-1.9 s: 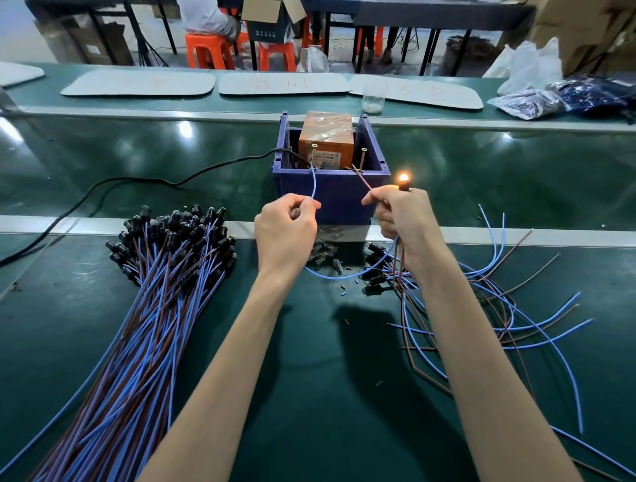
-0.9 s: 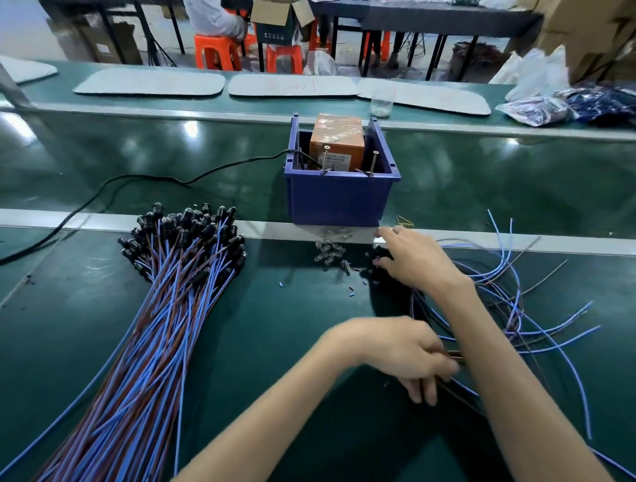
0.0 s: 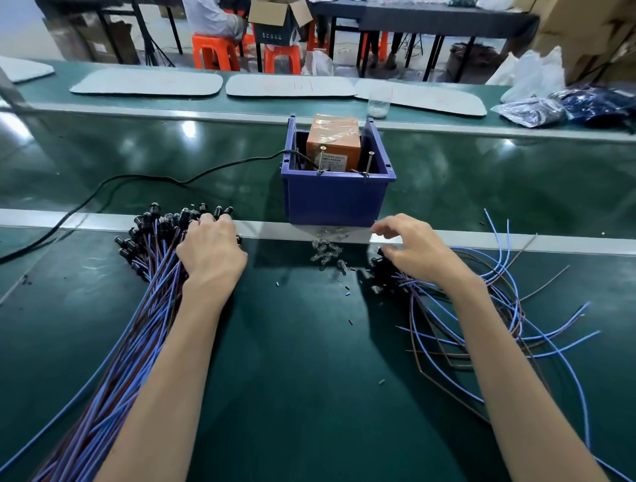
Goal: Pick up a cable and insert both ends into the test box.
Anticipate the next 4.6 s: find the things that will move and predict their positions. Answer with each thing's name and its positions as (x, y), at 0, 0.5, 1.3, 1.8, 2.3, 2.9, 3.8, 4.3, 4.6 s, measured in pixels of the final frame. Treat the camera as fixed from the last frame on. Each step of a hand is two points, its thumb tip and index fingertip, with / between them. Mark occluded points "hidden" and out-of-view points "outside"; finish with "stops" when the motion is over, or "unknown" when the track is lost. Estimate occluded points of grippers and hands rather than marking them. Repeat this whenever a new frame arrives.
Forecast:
blue and brown cable with indicator lamp: hidden (213, 281) (262, 250) (311, 239) (326, 252) (363, 319) (350, 309) (337, 309) (334, 300)
left hand: (233, 251)/(228, 233) (291, 225)/(283, 217) (319, 224)/(355, 230) (267, 228)/(266, 225) (231, 225)/(237, 221) (337, 203)/(344, 222) (348, 217)/(352, 232) (344, 231)/(342, 247) (322, 221)/(324, 237)
right hand: (386, 245)/(370, 232) (316, 242)/(308, 250) (358, 210)/(332, 234) (402, 201)/(384, 223) (424, 196)/(449, 217) (361, 193)/(353, 198) (355, 212)/(359, 214) (350, 228)/(351, 235) (364, 222)/(366, 234)

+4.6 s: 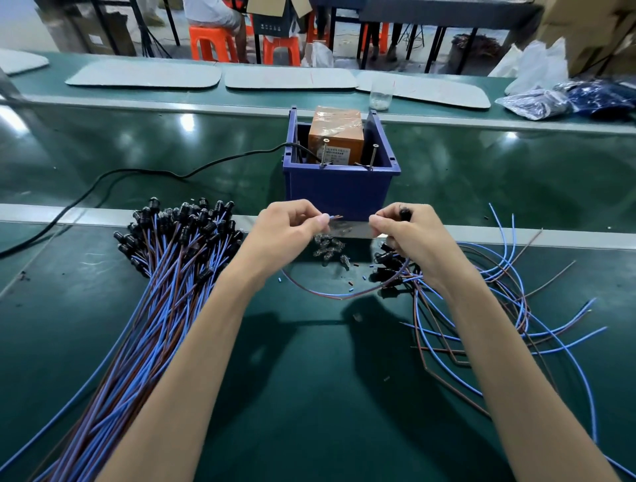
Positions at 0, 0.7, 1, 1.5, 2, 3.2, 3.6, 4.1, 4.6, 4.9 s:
blue and brown cable with indicator lamp: (338, 296) (345, 302) (330, 298) (357, 297) (353, 297) (364, 270) (367, 253) (375, 232) (373, 236) (374, 238)
left hand: (326, 215)/(328, 231) (310, 185)/(330, 191) (324, 175)/(345, 174) (354, 188)/(368, 183) (316, 180)/(324, 180) (299, 183)/(295, 173) (290, 181)/(297, 174) (286, 172)/(297, 165) (288, 172)/(300, 167) (291, 173)/(303, 168)
right hand: (369, 217)/(370, 229) (375, 185)/(357, 191) (372, 177)/(321, 199) (346, 207)/(338, 202) (371, 191)/(370, 203) (410, 192)/(402, 183) (421, 191)/(410, 180) (419, 176)/(407, 167) (409, 179)/(394, 171) (406, 179)/(392, 171)

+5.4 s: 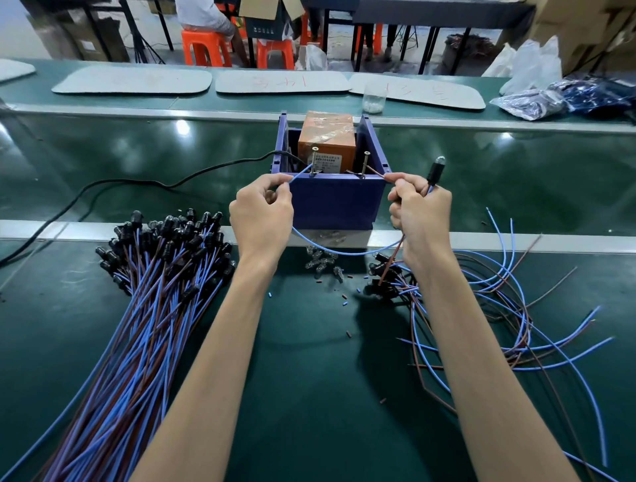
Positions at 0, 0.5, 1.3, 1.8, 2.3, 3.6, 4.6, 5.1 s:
blue and brown cable with indicator lamp: (368, 252) (368, 253) (369, 256) (478, 147) (440, 273) hidden hidden hidden
blue and brown cable with indicator lamp: hidden hidden hidden hidden hidden (210, 308) (215, 295) (242, 284)
left hand: (282, 185)/(293, 177) (280, 185)/(292, 178) (283, 186)/(293, 180) (435, 290)/(441, 303) (465, 389)/(461, 409) (249, 253)/(244, 229) (246, 272)/(235, 287) (296, 236)/(299, 240)
right hand: (399, 186)/(382, 180) (399, 187)/(382, 180) (397, 190)/(380, 183) (474, 145)/(475, 118) (394, 264)/(387, 249) (330, 237)/(326, 237) (250, 288)/(248, 283) (287, 224)/(264, 244)

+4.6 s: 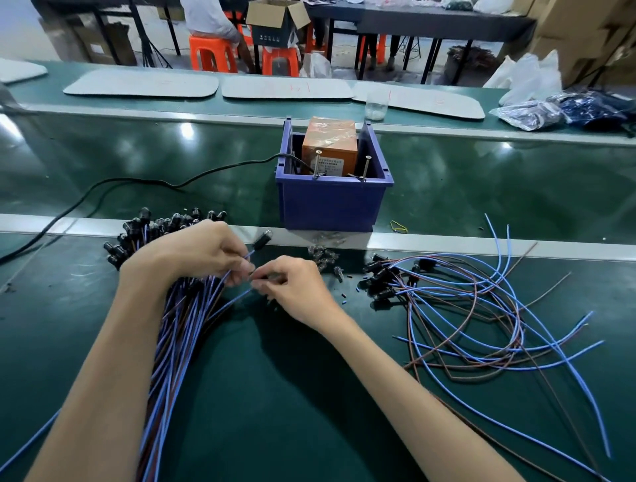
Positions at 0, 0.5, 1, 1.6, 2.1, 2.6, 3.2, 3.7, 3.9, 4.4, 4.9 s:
blue and brown cable with indicator lamp: (219, 290) (246, 279) (279, 280) (364, 266) (355, 287) (345, 273) (351, 236) (350, 287) (351, 288) (327, 307) (338, 313)
large bundle of blue and brown cables: (174, 333) (174, 333) (150, 320) (135, 312) (115, 312) (122, 323) stops
left hand: (249, 268)/(239, 282) (299, 235)/(302, 239) (262, 310)/(265, 292) (140, 382)/(208, 309) (149, 343)/(217, 289) (292, 316)/(291, 339) (289, 223)/(300, 213) (358, 226)/(361, 270) (361, 244)/(365, 285) (348, 217)/(356, 243) (341, 220)/(349, 236)
right hand: (252, 285)/(251, 280) (290, 222)/(268, 241) (335, 208)/(317, 239) (466, 182)/(450, 200) (439, 189)/(430, 209) (439, 184)/(422, 204) (438, 186)/(431, 201) (393, 177)/(376, 189) (386, 181)/(373, 191) (365, 194)/(356, 212) (361, 217)/(358, 220)

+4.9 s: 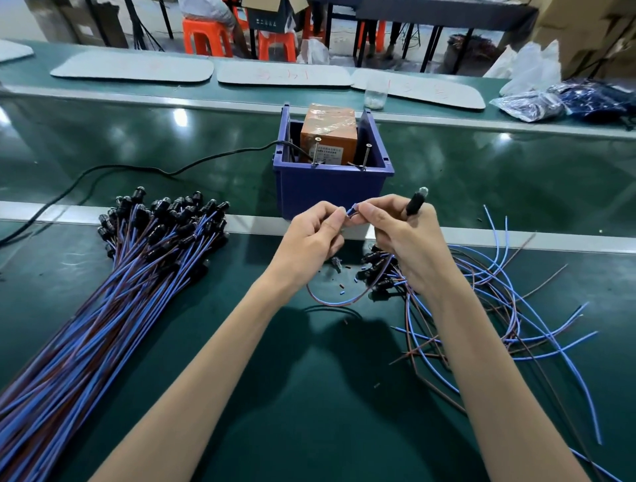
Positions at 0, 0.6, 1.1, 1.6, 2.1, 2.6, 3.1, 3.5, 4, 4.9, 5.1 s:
blue and brown cable with indicator lamp: (336, 304) (343, 306) (344, 313) (344, 307) (340, 301) (324, 294) (313, 304) (311, 307) (322, 305) (349, 264) (351, 250)
left hand: (340, 210)/(348, 227) (345, 219)/(344, 237) (342, 216)/(357, 256) (344, 224)/(345, 229) (345, 230)/(341, 246) (315, 216)/(312, 233) (298, 189)/(304, 186) (308, 186)/(312, 187) (314, 194)/(317, 197) (278, 187)/(288, 173) (277, 179)/(291, 167)
right hand: (360, 206)/(357, 210) (368, 214)/(362, 225) (350, 205)/(349, 209) (349, 227)/(349, 222) (355, 225)/(353, 230) (367, 212)/(362, 221) (321, 209)/(304, 231) (304, 223)/(311, 229) (318, 213)/(326, 220) (402, 193)/(398, 175) (404, 190)/(396, 178)

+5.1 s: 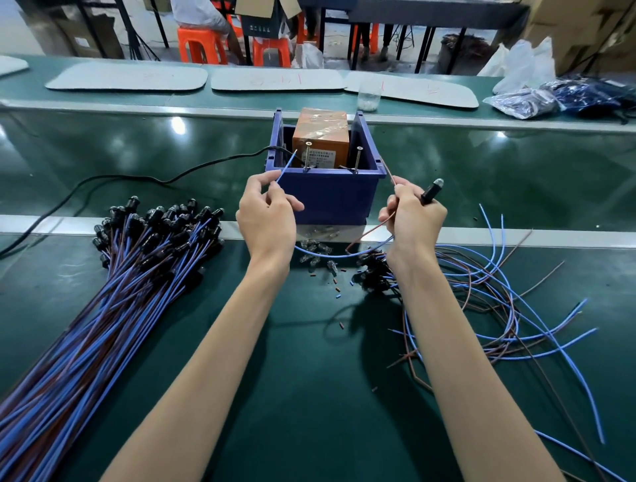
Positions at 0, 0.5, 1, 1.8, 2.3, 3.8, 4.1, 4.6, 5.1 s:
blue and brown cable with indicator lamp: (346, 253) (347, 244) (348, 249) (349, 251) (349, 253) (401, 247) (604, 187) (493, 268) hidden
left hand: (269, 184)/(282, 173) (265, 191)/(280, 179) (273, 190)/(289, 179) (274, 191)/(291, 181) (274, 193)/(291, 183) (327, 226)/(335, 218) (514, 359)/(525, 371) (377, 290)/(356, 311) (211, 253)/(207, 236)
right hand: (397, 192)/(388, 180) (394, 188)/(385, 180) (390, 191)/(378, 184) (391, 195)/(378, 189) (389, 195)/(377, 190) (448, 160)/(433, 170) (492, 161)/(473, 89) (391, 263)/(377, 246) (417, 252)/(389, 252)

